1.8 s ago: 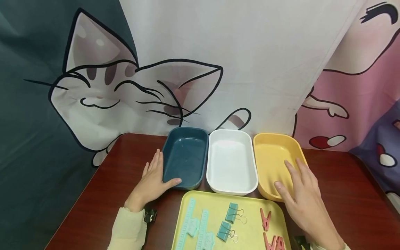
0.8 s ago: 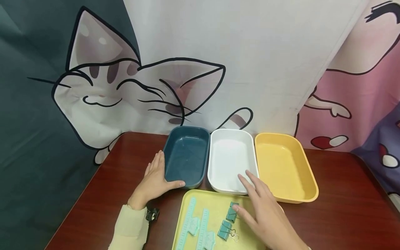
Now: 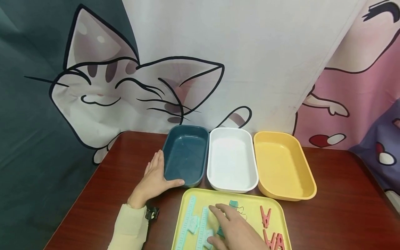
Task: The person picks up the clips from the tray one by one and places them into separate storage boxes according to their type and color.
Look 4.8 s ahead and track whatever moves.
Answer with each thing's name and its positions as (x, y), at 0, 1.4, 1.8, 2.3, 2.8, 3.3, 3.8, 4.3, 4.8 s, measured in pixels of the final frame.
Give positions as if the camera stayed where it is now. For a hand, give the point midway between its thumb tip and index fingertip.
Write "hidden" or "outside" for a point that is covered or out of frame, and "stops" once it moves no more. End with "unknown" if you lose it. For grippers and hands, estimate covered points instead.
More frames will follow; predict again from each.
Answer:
long mint-green bag clip: (202, 235) (202, 235) (202, 233) (203, 234) (202, 233) (201, 230) (201, 227) (199, 223) (201, 219)
right hand: (207, 225) (201, 240) (203, 240) (204, 240) (205, 236) (204, 233) (204, 230) (201, 225) (202, 220)

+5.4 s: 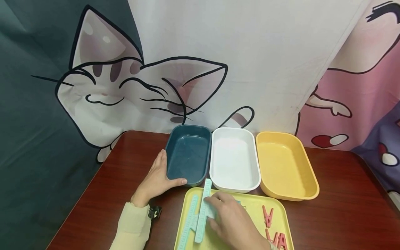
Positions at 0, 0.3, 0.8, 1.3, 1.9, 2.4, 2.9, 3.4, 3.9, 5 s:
long mint-green bag clip: (204, 211) (205, 206) (203, 200) (201, 192) (198, 180) (198, 174) (198, 167) (199, 161) (198, 158) (193, 159)
right hand: (206, 211) (207, 205) (205, 198) (204, 191) (200, 179) (200, 174) (200, 168) (201, 163) (199, 159) (194, 159)

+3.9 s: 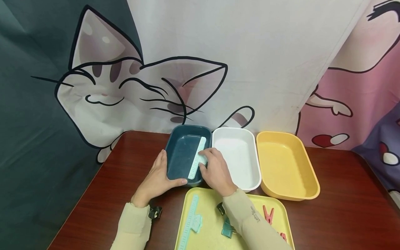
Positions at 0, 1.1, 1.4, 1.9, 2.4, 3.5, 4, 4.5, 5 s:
long mint-green bag clip: (198, 158) (193, 159) (192, 160) (192, 163) (192, 165) (192, 167) stops
right hand: (200, 159) (194, 159) (193, 161) (192, 162) (193, 163) (194, 164) (193, 164) stops

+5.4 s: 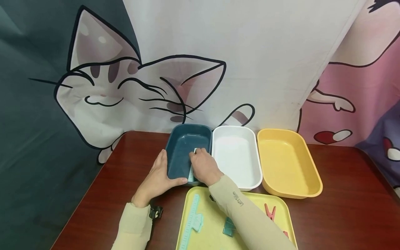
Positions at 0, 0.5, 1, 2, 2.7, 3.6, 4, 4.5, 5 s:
right hand: (192, 160) (191, 160) (188, 166) (189, 185) (189, 203) (190, 215) (191, 220) (192, 224) (193, 224)

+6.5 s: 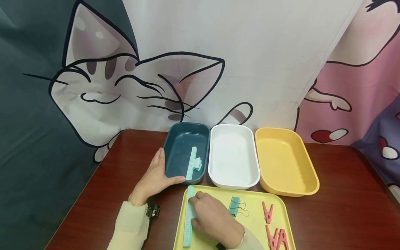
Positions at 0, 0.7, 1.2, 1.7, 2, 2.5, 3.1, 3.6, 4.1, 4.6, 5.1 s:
long mint-green bag clip: (189, 216) (191, 214) (190, 214) (191, 209) (191, 204) (190, 196) (190, 185) (189, 175) (189, 168) (188, 162) (186, 157)
right hand: (192, 212) (193, 210) (193, 210) (193, 204) (193, 199) (193, 191) (193, 181) (193, 172) (193, 165) (191, 160) (188, 155)

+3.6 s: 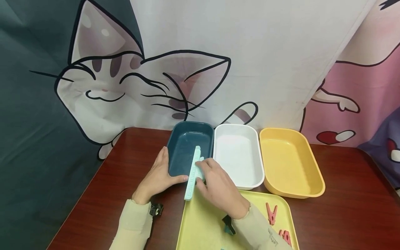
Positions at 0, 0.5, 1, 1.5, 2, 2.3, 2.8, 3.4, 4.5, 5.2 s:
long mint-green bag clip: (193, 175) (193, 167) (192, 161) (189, 156) (186, 156) (186, 157) (183, 157) (181, 159) stops
right hand: (197, 171) (197, 165) (195, 159) (192, 155) (188, 154) (187, 155) (185, 155) (182, 158) (182, 162) (180, 157)

